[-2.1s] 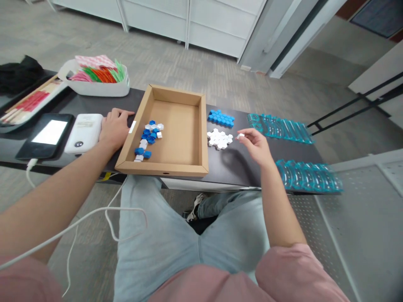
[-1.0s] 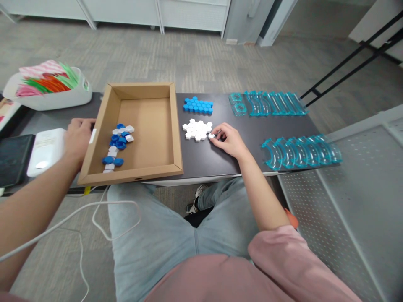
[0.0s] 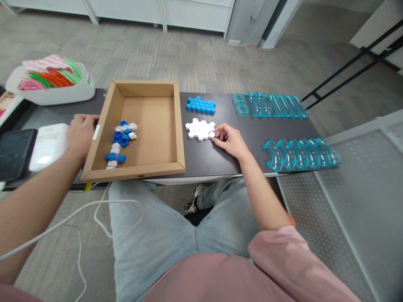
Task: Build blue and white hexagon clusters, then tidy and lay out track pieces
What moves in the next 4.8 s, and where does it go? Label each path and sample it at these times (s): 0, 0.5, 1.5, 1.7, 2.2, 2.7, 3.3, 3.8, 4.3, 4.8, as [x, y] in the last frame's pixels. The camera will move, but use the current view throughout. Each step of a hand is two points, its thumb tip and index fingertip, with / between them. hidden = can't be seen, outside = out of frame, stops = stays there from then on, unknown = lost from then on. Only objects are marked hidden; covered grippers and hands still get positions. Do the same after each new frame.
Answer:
white hexagon tile: [133, 135] [133, 135] [133, 135] [133, 135] [138, 137] [214, 130] [211, 141] stops
right hand: [210, 140]/[215, 134] [211, 139]/[215, 134] [216, 131]/[219, 129] [184, 133]/[183, 131] [142, 137]/[136, 136] [205, 135]/[218, 130] [212, 144]/[211, 143] stops

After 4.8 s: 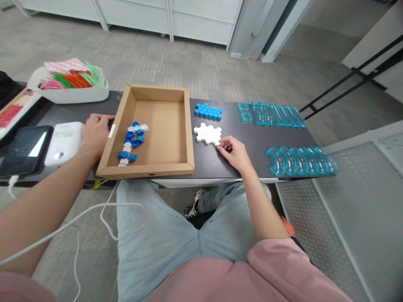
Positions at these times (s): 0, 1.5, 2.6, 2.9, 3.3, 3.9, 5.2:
blue hexagon tile: [123, 155] [146, 140] [202, 110] [211, 105] stops
left hand: [116, 126]/[114, 118] [119, 125]/[116, 117] [108, 129]/[106, 121] stops
right hand: [216, 147]/[218, 145] [147, 146]/[144, 139] [209, 102]/[211, 99] [206, 105]/[211, 102] [207, 104]/[211, 103] [207, 105]/[210, 105] [205, 102]/[211, 104]

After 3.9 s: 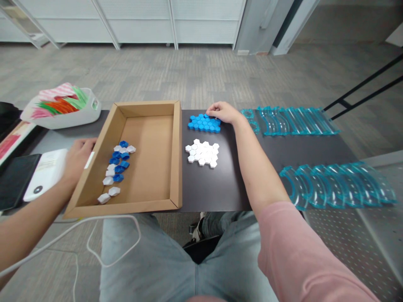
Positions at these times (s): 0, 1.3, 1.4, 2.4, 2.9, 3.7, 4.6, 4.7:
blue hexagon tile: [118, 178] [118, 178] [118, 178] [125, 176] [180, 105] [214, 116] stops
left hand: [97, 151]/[99, 141] [96, 150]/[99, 141] [96, 149]/[99, 140] [106, 149]/[107, 139] [104, 150]/[105, 139] [97, 150]/[101, 141] stops
right hand: [204, 116]/[207, 115] [202, 113]/[209, 114] [202, 109]/[209, 110] [130, 179]/[123, 178] [178, 110]/[175, 107] [210, 111]/[213, 109] [210, 115]/[213, 108] [210, 116]/[213, 108]

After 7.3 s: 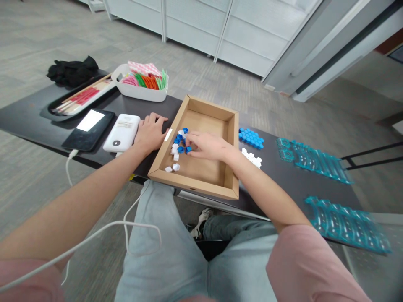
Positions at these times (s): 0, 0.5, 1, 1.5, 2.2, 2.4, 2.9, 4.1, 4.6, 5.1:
blue hexagon tile: [188, 149] [267, 119] [261, 133] [261, 136] stops
left hand: [168, 129]/[167, 120] [166, 130]/[165, 120] [164, 128]/[162, 120] [161, 128]/[159, 120] stops
right hand: [190, 151]/[188, 149] [261, 120]/[264, 119] [258, 132]/[256, 128] [261, 129]/[259, 127] [261, 127]/[260, 125] [261, 126]/[260, 125] [262, 125]/[260, 127] [258, 128]/[261, 129] [260, 128]/[262, 129] [258, 133]/[260, 133]

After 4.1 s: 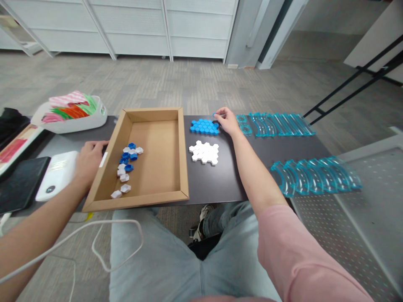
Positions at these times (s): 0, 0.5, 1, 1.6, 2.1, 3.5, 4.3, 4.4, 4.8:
blue hexagon tile: [128, 168] [128, 168] [128, 168] [128, 168] [128, 168] [128, 168] [135, 167] [136, 168] [144, 135]
right hand: [212, 114]/[216, 114] [213, 113]/[217, 113] [214, 118]/[216, 118] [213, 119]/[215, 118] [214, 119]/[213, 120] [221, 109]/[220, 109] [138, 170]/[133, 172] [141, 170]/[135, 174] [145, 140]/[138, 140]

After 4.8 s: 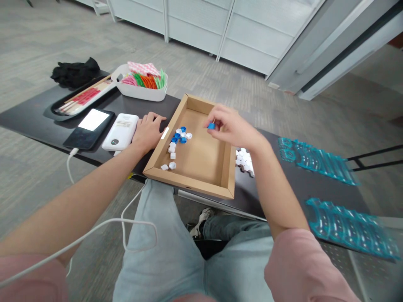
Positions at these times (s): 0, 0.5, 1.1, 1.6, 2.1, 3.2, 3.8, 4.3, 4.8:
blue hexagon tile: [212, 126] [252, 110] [240, 126] stops
left hand: [166, 128]/[165, 120] [160, 128]/[160, 119] [153, 128]/[156, 118] [154, 125]/[154, 119] stops
right hand: [209, 131]/[204, 129] [247, 111]/[249, 108] [239, 124]/[238, 124] [239, 127]/[238, 126] [246, 124]/[245, 124] [250, 127]/[251, 129] stops

